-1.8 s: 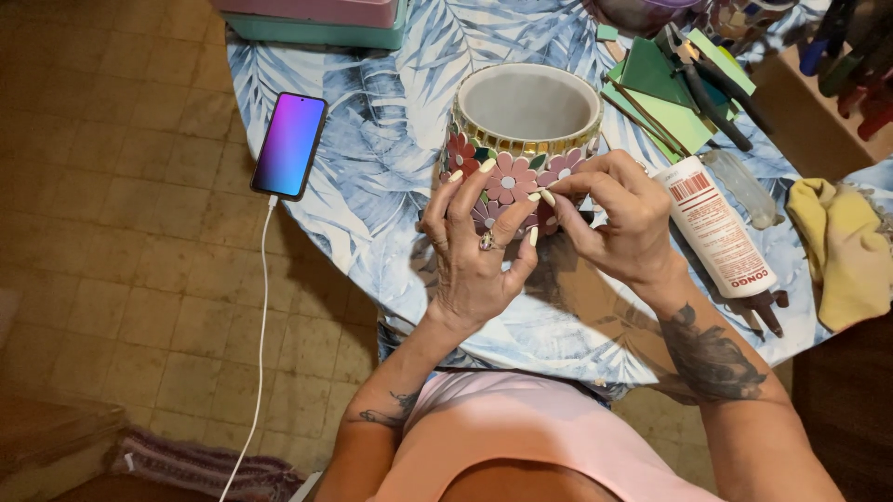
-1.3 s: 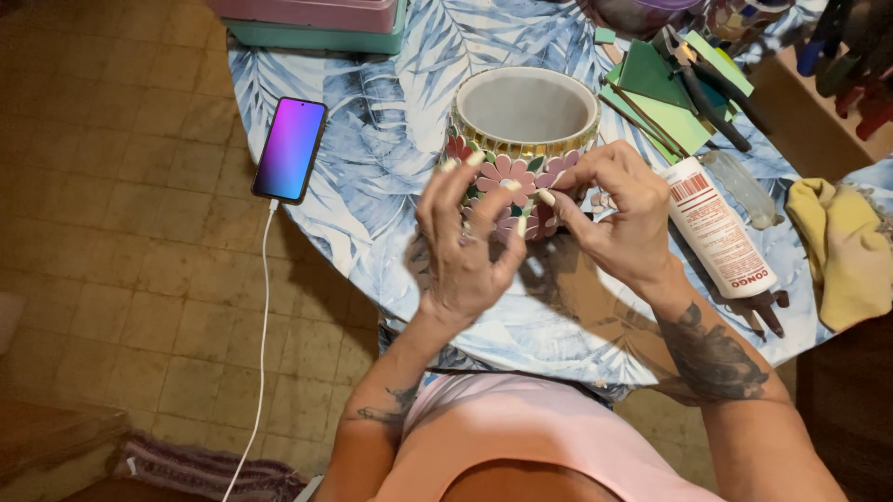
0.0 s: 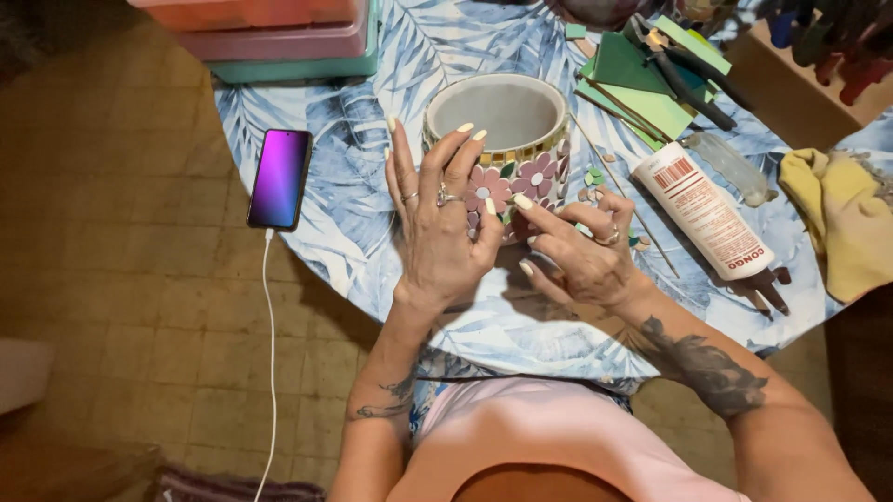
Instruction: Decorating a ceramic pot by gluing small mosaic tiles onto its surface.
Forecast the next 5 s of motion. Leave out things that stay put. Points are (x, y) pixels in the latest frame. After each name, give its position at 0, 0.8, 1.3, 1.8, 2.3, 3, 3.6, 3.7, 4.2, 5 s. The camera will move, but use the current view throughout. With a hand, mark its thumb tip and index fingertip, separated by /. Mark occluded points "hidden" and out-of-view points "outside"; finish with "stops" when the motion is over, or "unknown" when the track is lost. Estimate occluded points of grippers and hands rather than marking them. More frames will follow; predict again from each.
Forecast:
left hand: (489, 212)/(482, 142) (497, 216)/(482, 144) (504, 224)/(483, 142) stops
right hand: (524, 264)/(533, 247) (525, 267)/(536, 254) (524, 255)/(532, 239) (527, 249)/(533, 235) (530, 247)/(536, 235) (533, 223)/(527, 214) (532, 225)/(522, 206) (533, 227)/(522, 208) (535, 221)/(530, 210) (563, 258)/(552, 192)

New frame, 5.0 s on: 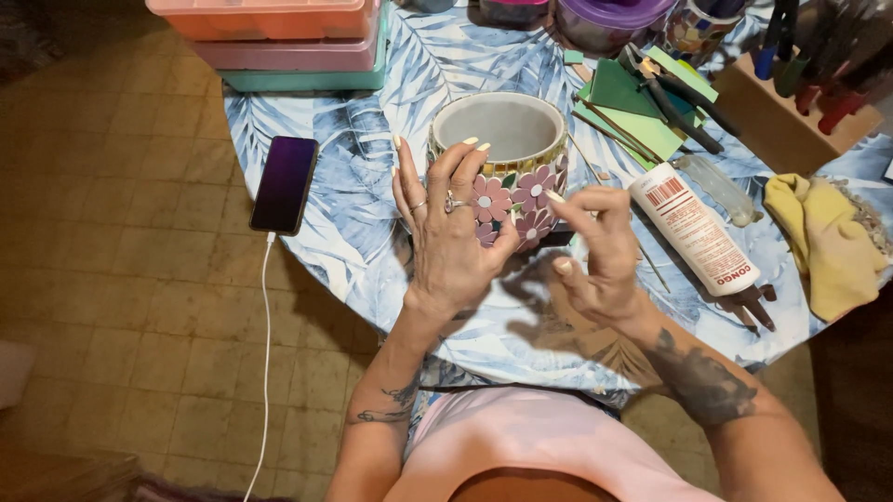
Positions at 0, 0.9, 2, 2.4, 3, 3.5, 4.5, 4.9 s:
left hand: (506, 227)/(484, 153) (426, 292)/(403, 264) (500, 303)/(502, 288) (507, 301)/(510, 285) (519, 300)/(521, 284) (517, 298)/(519, 282) (496, 306)/(502, 286) (496, 312)/(502, 288)
right hand: (561, 262)/(551, 199) (666, 286)/(647, 324) (589, 237)/(580, 217) (613, 227)/(610, 216) (689, 212)/(702, 225) (774, 223)/(808, 196) (600, 270)/(603, 262) (604, 276)/(603, 264)

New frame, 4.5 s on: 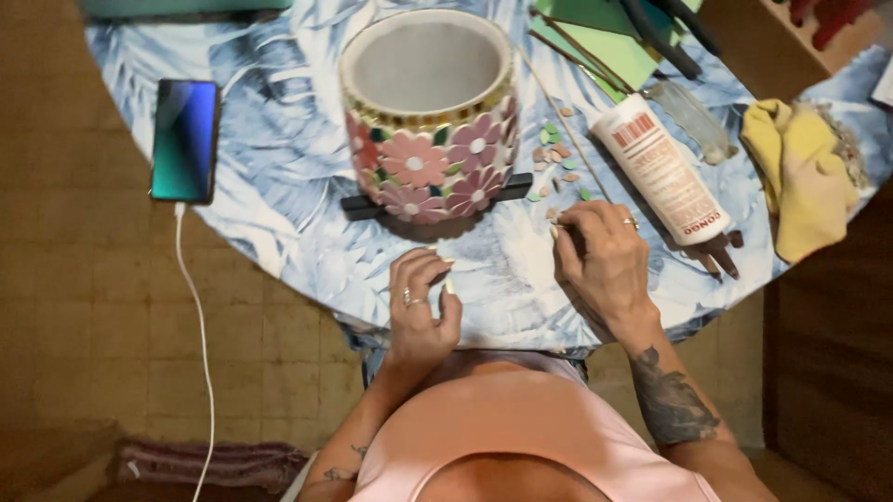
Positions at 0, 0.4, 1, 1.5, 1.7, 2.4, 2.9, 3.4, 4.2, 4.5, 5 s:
green leaf-shaped mosaic tile: hidden hidden (532, 265) (554, 250) (558, 254) (593, 211) (593, 211) (592, 211) hidden hidden hidden
left hand: (444, 285)/(448, 264) (444, 293)/(448, 268) (502, 302)/(527, 255) (496, 297)/(507, 249) (495, 295)/(509, 251) (493, 296)/(507, 264) stops
right hand: (561, 231)/(564, 222) (565, 238)/(564, 227) (526, 282)/(551, 247) (554, 257)/(558, 241) (563, 264)/(560, 248) (612, 210)/(609, 201) (572, 179)/(574, 173) (599, 236)/(591, 224) (580, 193)/(569, 184) (553, 180)/(548, 172) (582, 188)/(573, 186)

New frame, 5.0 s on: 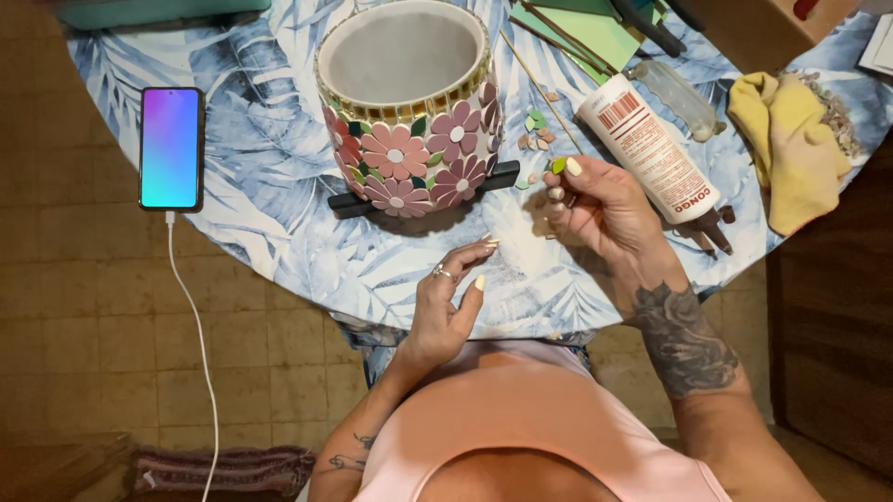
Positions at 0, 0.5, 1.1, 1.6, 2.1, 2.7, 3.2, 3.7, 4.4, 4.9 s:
lime green leaf-shaped mosaic tile: (558, 165) (558, 167) (538, 209) (504, 261) hidden hidden hidden hidden hidden hidden
pale green leaf-shaped mosaic tile: (536, 116) (536, 116) (536, 116) (536, 116) (535, 129) (539, 141) (411, 196) (403, 201) (406, 194) (409, 195)
left hand: (477, 280)/(489, 252) (477, 280)/(488, 252) (483, 278)/(500, 257) (490, 276)/(511, 260) (478, 282)/(492, 260) (478, 287)/(495, 266) (432, 296)/(453, 276) (420, 301)/(441, 281) stops
right hand: (567, 169)/(558, 167) (571, 167)/(554, 168) (541, 217)/(539, 202) (515, 268)/(513, 259) (542, 133)/(529, 122) (548, 141)/(543, 133) (426, 196)/(432, 176) (424, 185)/(423, 188) (427, 189)/(428, 179) (425, 182)/(422, 186)

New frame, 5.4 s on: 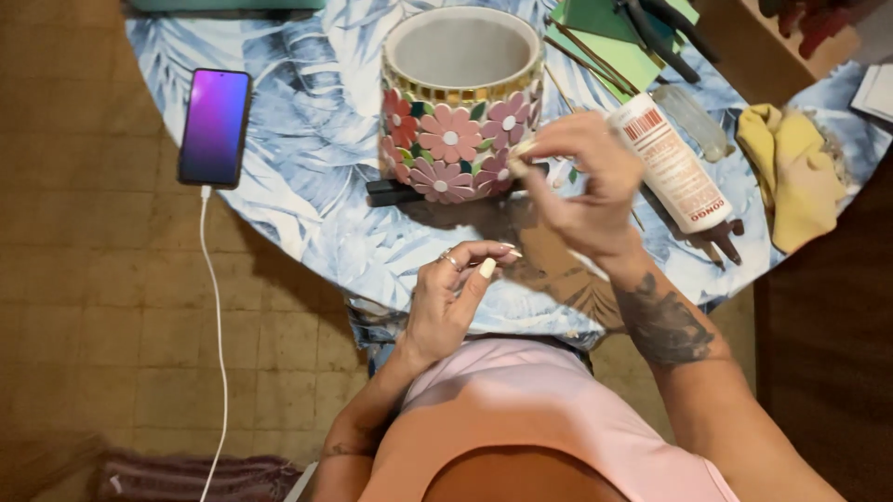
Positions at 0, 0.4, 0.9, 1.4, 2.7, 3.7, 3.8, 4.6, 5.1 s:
lime green leaf-shaped mosaic tile: hidden hidden hidden hidden hidden hidden hidden (557, 174) (474, 162)
pale green leaf-shaped mosaic tile: (518, 155) (551, 193) (580, 225) (582, 226) (577, 237) hidden hidden hidden hidden
left hand: (489, 265)/(506, 253) (504, 257)/(521, 249) (512, 251)/(527, 242) (511, 256)/(527, 247) (514, 258)/(529, 252) (512, 260)/(529, 251) (513, 261)/(531, 252) (488, 253)/(507, 245) (435, 212)/(441, 195)
right hand: (521, 158)/(530, 155) (616, 210)/(615, 195) (596, 223)/(593, 214) (589, 230)/(590, 221) (594, 218)/(595, 209) (571, 201)/(581, 197) (569, 201)/(578, 197) (569, 172)/(556, 166) (478, 154)/(479, 147)

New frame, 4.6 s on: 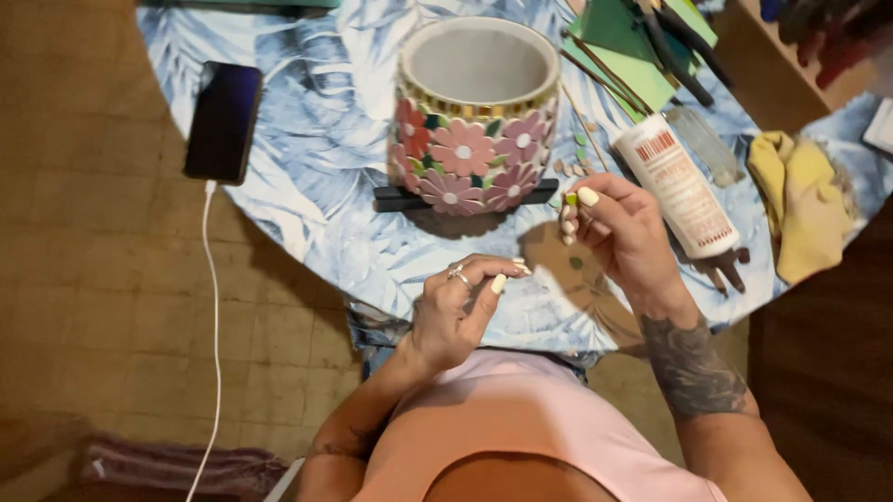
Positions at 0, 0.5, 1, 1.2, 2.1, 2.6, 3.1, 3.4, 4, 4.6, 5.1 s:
lime green leaf-shaped mosaic tile: (571, 199) (491, 186) (485, 178) (487, 177) stops
left hand: (499, 279)/(518, 271) (449, 234)/(456, 219) (454, 229)/(462, 205) (458, 227)/(464, 202) (468, 222)/(474, 193) (403, 231)/(393, 210) (416, 237)/(410, 219) (411, 238)/(409, 221) (410, 242)/(408, 225) stops
right hand: (584, 199)/(570, 192) (496, 179)/(497, 172) (495, 173)/(499, 170) (498, 168)/(507, 165) (515, 168)/(521, 162) (541, 177)/(544, 170) (493, 179)/(510, 166) (492, 176)/(506, 170) stops

